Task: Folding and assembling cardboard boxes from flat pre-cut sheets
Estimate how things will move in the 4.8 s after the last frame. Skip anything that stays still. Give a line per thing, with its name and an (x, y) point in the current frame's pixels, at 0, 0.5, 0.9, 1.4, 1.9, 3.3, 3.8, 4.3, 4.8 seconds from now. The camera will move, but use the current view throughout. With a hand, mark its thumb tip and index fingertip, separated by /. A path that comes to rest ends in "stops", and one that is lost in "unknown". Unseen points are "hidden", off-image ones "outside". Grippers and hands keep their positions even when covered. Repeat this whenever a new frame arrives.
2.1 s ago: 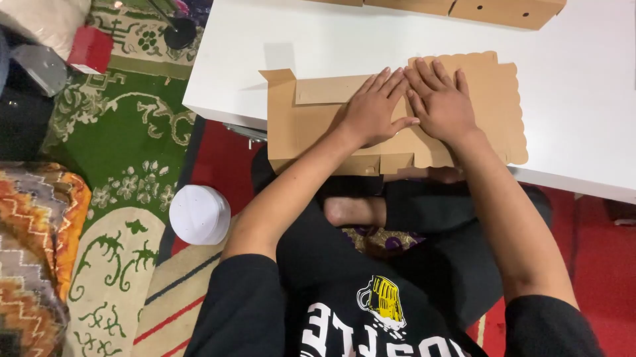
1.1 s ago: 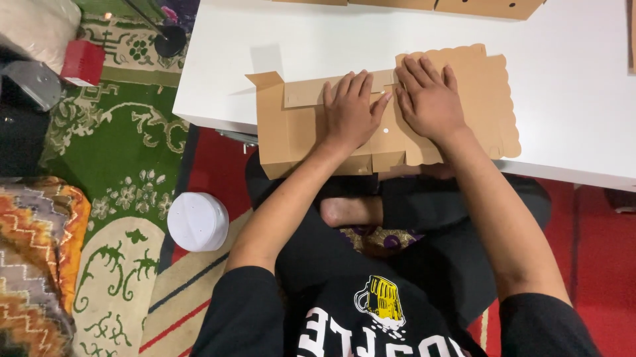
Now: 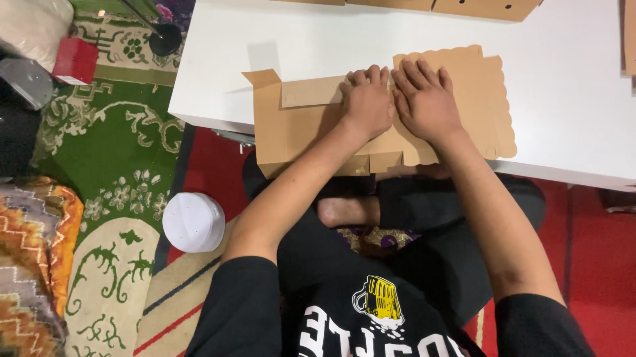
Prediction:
flat brown cardboard box blank: (386, 115) (384, 117) (384, 118) (384, 117) (383, 117) (376, 94) (376, 94) (380, 93) (383, 92)
left hand: (390, 103)/(382, 70) (391, 99)/(392, 67) (392, 100)/(391, 68) (387, 103)/(368, 84) (384, 107)/(370, 89) (363, 83)/(364, 65) (361, 83)/(359, 58) (361, 82)/(364, 52) (362, 83)/(368, 53)

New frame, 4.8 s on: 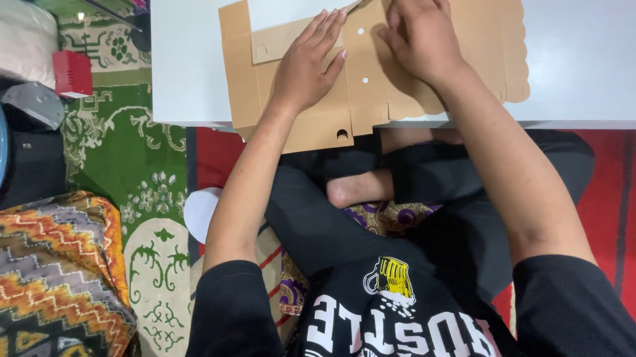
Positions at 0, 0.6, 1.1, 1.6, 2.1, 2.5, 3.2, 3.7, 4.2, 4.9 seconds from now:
flat brown cardboard box blank: (372, 56) (373, 56) (372, 54) (372, 56) (366, 58) (365, 56) (361, 55) stops
left hand: (343, 51)/(344, 12) (343, 53)/(339, 5) (344, 54)/(350, 19) (345, 51)/(345, 22) (322, 36)/(319, 41) (321, 38)/(313, 8) (322, 37)/(320, 15) (308, 36)/(308, 22) (290, 48)/(275, 31) (241, 56)/(222, 48)
right hand: (386, 30)/(398, 28) (371, 36)/outside (362, 38)/(368, 2) (346, 29)/outside (353, 32)/(360, 8) (353, 31)/(359, 8) (336, 58)/(325, 23) (326, 41)/(327, 24) (329, 39)/(313, 26) (334, 28)/(320, 21)

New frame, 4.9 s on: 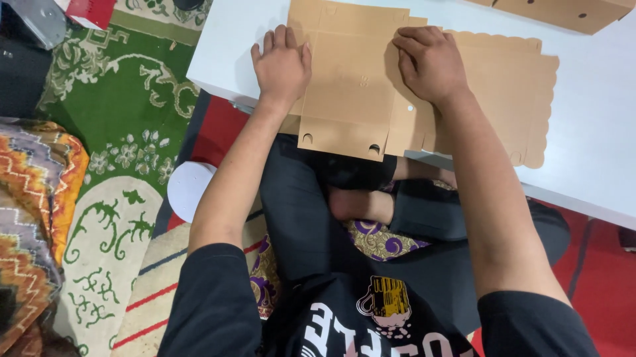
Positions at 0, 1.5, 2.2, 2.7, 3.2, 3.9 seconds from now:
left hand: (305, 45)/(288, 32) (405, 86)/(399, 54) (403, 139)/(395, 118) (396, 133)/(390, 109) (397, 67)/(401, 40) (390, 141)/(391, 119)
right hand: (405, 52)/(393, 41) (405, 49)/(396, 37) (407, 51)/(396, 38) (410, 50)/(400, 38) (409, 48)/(403, 32) (413, 50)/(404, 35)

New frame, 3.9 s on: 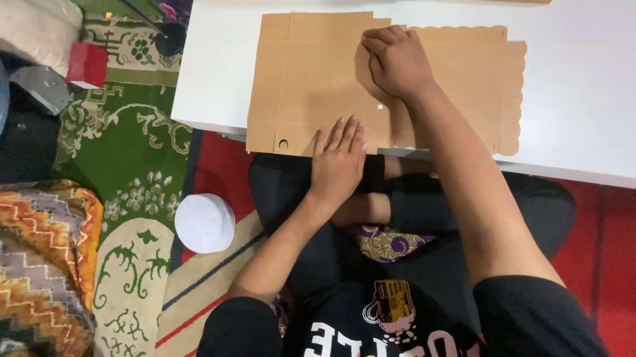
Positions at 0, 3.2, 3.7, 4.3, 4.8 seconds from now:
flat brown cardboard box blank: (384, 86) (367, 101) (367, 104) stops
right hand: (373, 53)/(362, 41) (385, 98)/(389, 79) (380, 154)/(384, 135) (381, 93)/(390, 69) (399, 80)/(406, 59)

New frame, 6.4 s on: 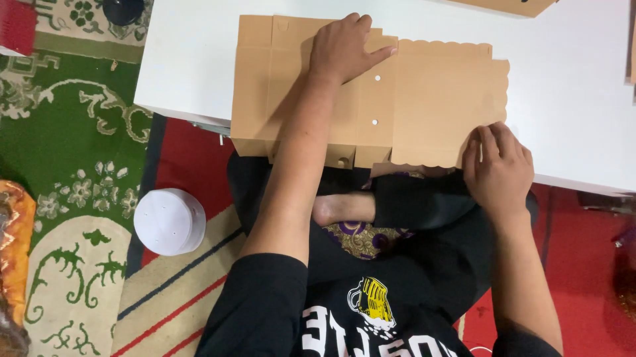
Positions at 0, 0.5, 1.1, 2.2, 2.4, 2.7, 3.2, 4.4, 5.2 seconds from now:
right hand: (481, 139)/(478, 135) (479, 162)/(477, 159) (476, 136)/(482, 127) (476, 85)/(483, 72) (475, 92)/(482, 83) (478, 114)/(479, 108) (478, 143)/(480, 132) (485, 161)/(483, 154) (454, 157)/(447, 151)

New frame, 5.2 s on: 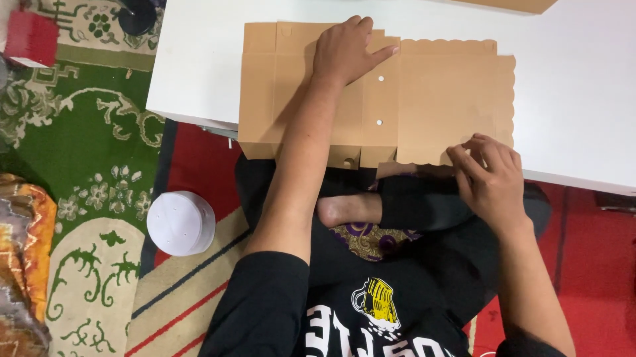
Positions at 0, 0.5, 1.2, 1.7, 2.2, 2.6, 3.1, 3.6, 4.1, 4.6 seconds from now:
right hand: (460, 158)/(453, 151) (421, 158)/(412, 149) (398, 120)/(400, 114) (404, 66)/(404, 59) (405, 65)/(405, 53) (437, 61)/(438, 55) (494, 61)/(490, 54) (495, 68)/(493, 54) (485, 65)/(491, 69) (441, 61)/(454, 63)

